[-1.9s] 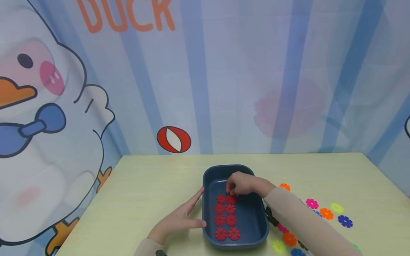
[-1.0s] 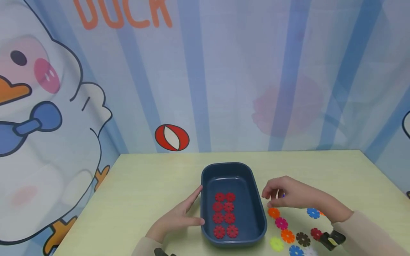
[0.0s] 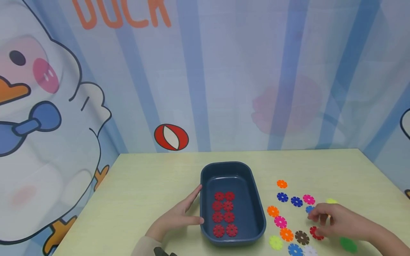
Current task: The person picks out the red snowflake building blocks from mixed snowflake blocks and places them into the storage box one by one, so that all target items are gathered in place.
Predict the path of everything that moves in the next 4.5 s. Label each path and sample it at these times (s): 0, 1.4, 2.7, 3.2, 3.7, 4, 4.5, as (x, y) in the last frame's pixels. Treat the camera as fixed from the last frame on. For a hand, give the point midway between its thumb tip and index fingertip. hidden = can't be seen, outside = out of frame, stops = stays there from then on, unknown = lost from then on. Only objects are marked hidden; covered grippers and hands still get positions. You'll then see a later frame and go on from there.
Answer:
red snowflake block: (316, 233) (316, 230) (257, 206) (231, 207) (221, 190) (221, 191) (222, 195)
right hand: (303, 217) (306, 223) (254, 198) (230, 196) (222, 183) (222, 183) (222, 187)

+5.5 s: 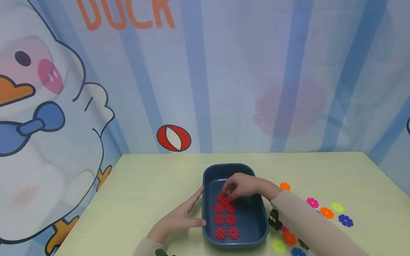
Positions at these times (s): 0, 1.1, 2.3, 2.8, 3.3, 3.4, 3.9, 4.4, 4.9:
red snowflake block: hidden hidden hidden hidden hidden hidden (267, 222) (244, 213) hidden
right hand: (224, 191) (281, 240) unknown

